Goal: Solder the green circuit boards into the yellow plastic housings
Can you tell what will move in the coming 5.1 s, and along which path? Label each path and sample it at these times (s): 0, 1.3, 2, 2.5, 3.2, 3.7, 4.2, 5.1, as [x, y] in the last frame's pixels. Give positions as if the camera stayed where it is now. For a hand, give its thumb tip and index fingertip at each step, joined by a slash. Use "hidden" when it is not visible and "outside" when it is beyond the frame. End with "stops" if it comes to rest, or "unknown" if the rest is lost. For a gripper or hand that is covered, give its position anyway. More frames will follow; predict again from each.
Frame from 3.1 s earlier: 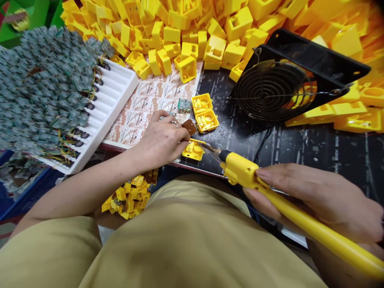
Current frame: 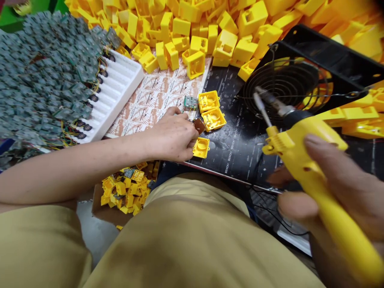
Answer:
yellow soldering iron: [309, 164] hidden [232, 135] [216, 128] [212, 128] [276, 155] [270, 168] [261, 188]
yellow plastic housing: [201, 147] hidden hidden hidden [233, 138] stops
yellow plastic housing: [195, 64] [171, 111] [194, 144] stops
green circuit board: hidden hidden [173, 113] [171, 118] [169, 123] hidden hidden hidden
left hand: [188, 146]/[183, 149] [170, 105]/[179, 95] [178, 132]/[175, 117] [176, 123]/[174, 122] [177, 125]/[184, 124] [183, 136]/[186, 138] [182, 138]/[184, 138] [183, 137]/[183, 137]

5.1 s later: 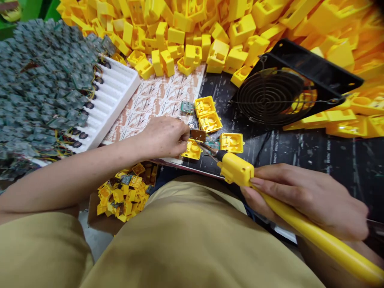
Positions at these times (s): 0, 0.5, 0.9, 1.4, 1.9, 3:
yellow soldering iron: [258, 190] [266, 185] [265, 184] [264, 185] [252, 191] [257, 192]
left hand: [180, 143]/[180, 142] [180, 148]/[180, 138] [177, 145]/[183, 137] [176, 147]/[179, 148] [180, 150]/[178, 151] [179, 150]/[178, 151]
right hand: [242, 185]/[247, 190] [257, 184]/[260, 169] [254, 178]/[258, 160] [255, 179]/[269, 163] [246, 191]/[246, 191] [251, 190]/[248, 181]

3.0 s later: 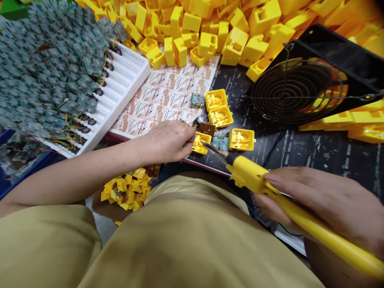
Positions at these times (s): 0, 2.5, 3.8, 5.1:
yellow soldering iron: [270, 190] hidden hidden [256, 123]
yellow plastic housing: hidden hidden [197, 123] [228, 135]
left hand: [187, 143]/[185, 144] [139, 179]/[141, 173] [187, 151]/[206, 147] [203, 161]/[207, 142]

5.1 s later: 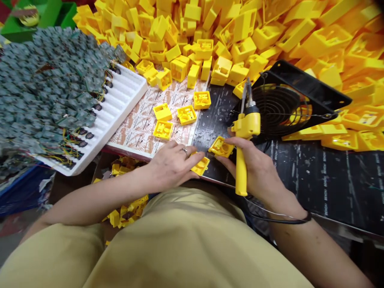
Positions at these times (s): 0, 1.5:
yellow soldering iron: [244, 136] [231, 143]
yellow plastic housing: [200, 166] [207, 161]
yellow plastic housing: [221, 147] [210, 145]
left hand: [199, 172]/[202, 153] [189, 124]/[188, 105]
right hand: [220, 157]/[223, 141] [206, 176]/[214, 150]

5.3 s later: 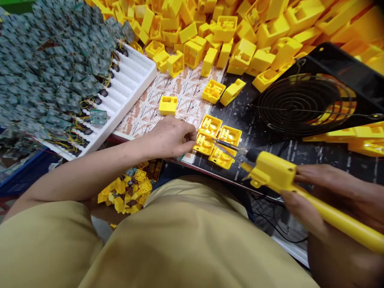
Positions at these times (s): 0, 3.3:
left hand: [189, 143]/[190, 145] [175, 124]/[180, 128]

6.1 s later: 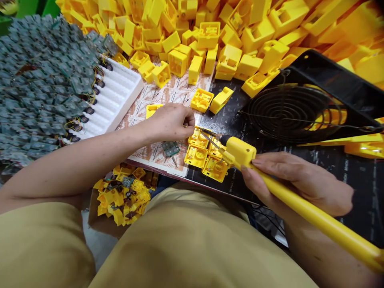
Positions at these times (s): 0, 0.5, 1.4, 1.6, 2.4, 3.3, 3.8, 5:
yellow soldering iron: [258, 170] [277, 170] [275, 174] [264, 182] [276, 174] [306, 179] [276, 160] hidden
left hand: [186, 130]/[190, 131] [188, 130]/[190, 132] [188, 132]/[184, 137] [189, 135]/[187, 139] [189, 135]/[187, 137] [187, 134]/[186, 137] [189, 132]/[189, 130] [187, 137]/[183, 139]
right hand: [242, 167]/[249, 172] [256, 175]/[265, 169] [260, 172]/[284, 150] [250, 176]/[262, 163] [258, 179]/[263, 180] [287, 199]/[345, 157] [245, 173]/[241, 166] unknown

